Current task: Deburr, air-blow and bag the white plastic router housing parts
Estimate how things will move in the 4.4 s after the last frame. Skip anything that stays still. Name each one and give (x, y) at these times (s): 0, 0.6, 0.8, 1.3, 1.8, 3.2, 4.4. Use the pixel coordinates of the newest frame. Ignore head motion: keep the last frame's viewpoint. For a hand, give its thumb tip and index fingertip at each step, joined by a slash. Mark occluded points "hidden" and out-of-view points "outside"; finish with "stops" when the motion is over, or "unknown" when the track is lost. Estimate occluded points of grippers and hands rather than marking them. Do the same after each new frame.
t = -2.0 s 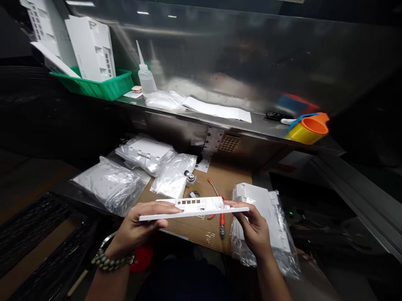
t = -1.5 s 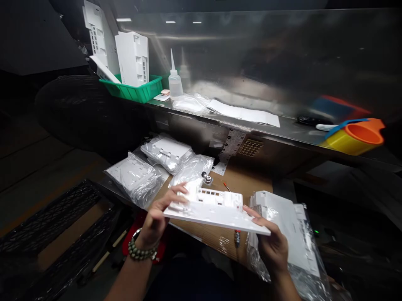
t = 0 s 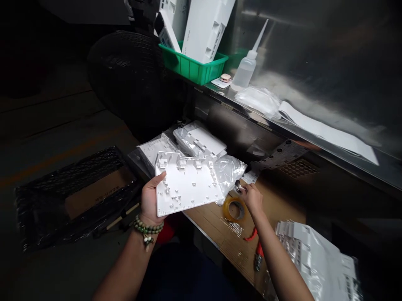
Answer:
white plastic router housing: (187, 183) (197, 186) (204, 192) (204, 200) (202, 203) (187, 235) (189, 232)
small white wiping pad: (241, 186) (197, 218) (196, 226) (192, 250) (233, 234) (245, 195) (238, 210)
left hand: (168, 173)/(176, 164) (186, 184)/(197, 168) (191, 190)/(207, 175) (191, 199)/(208, 179) (177, 204)/(189, 176) (153, 244)/(169, 194) (167, 224)/(178, 199)
right hand: (242, 188)/(241, 187) (202, 220)/(197, 212) (190, 236)/(183, 228) (198, 248)/(190, 242) (238, 236)/(234, 230) (249, 198)/(245, 194) (238, 205)/(239, 205)

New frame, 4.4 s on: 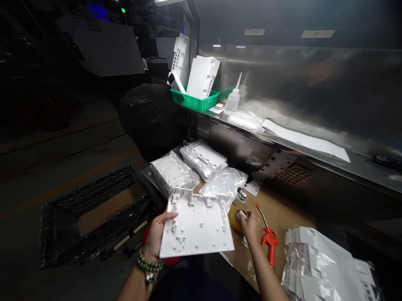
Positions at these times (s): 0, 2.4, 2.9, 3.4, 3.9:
white plastic router housing: (197, 225) (151, 228) (211, 236) (271, 253) (292, 251)
red air blow gun: (270, 240) (238, 281) (276, 240) hidden hidden
clear plastic bag: (225, 183) (225, 183) (225, 183) (225, 183) (240, 182)
left hand: (180, 214)/(187, 199) (143, 240)/(140, 229) (194, 224)/(193, 219) (212, 198)/(211, 195) (215, 189)/(214, 186)
right hand: (241, 209)/(242, 211) (234, 294)/(231, 287) (269, 235)/(268, 234) (304, 277)/(285, 262) (340, 292)/(315, 269)

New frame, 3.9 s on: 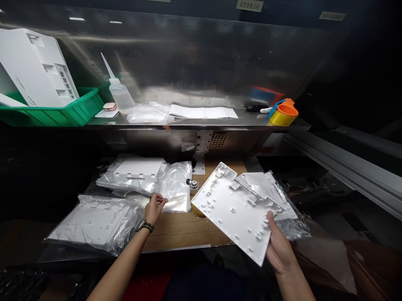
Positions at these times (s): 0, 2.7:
white plastic router housing: (237, 210) (267, 198)
clear plastic bag: (174, 187) (273, 208)
left hand: (166, 199)/(164, 197) (199, 200)/(195, 183)
right hand: (267, 211)/(254, 205) (245, 254)/(241, 235)

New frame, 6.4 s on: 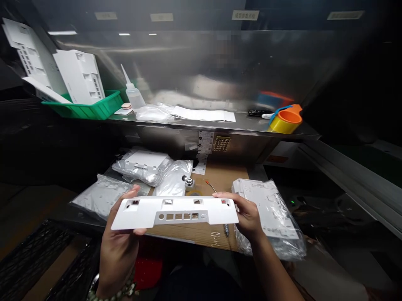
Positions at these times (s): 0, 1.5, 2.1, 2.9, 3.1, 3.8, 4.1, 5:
white plastic router housing: (176, 212) hidden (127, 229) (123, 230) (123, 231) (126, 226) (123, 225) (130, 226)
small white wiping pad: hidden (187, 190) (169, 200) (148, 220) (134, 235) (133, 235) (103, 264) (137, 253)
right hand: (223, 204)/(219, 196) (186, 193)/(187, 189) (170, 201)/(167, 201) (151, 224)/(148, 224) (141, 235)/(136, 236) (136, 241)/(132, 241) (116, 266)/(108, 266) (141, 257)/(132, 255)

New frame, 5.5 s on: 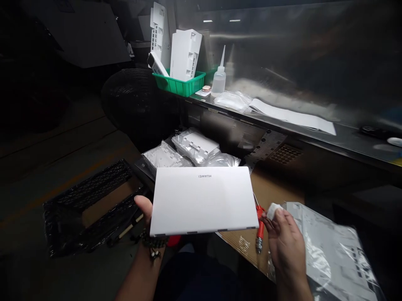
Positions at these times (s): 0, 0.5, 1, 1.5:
white plastic router housing: (203, 201) (206, 204) (211, 201) (224, 201)
small white wiping pad: (274, 211) (263, 206) (284, 202) (278, 198)
left hand: (136, 194)/(176, 184) (148, 198)/(184, 185) (196, 204)/(195, 198) (207, 206)/(210, 205)
right hand: (276, 209)/(274, 208) (265, 205)/(258, 203) (284, 202)/(281, 198) (282, 197)/(276, 199)

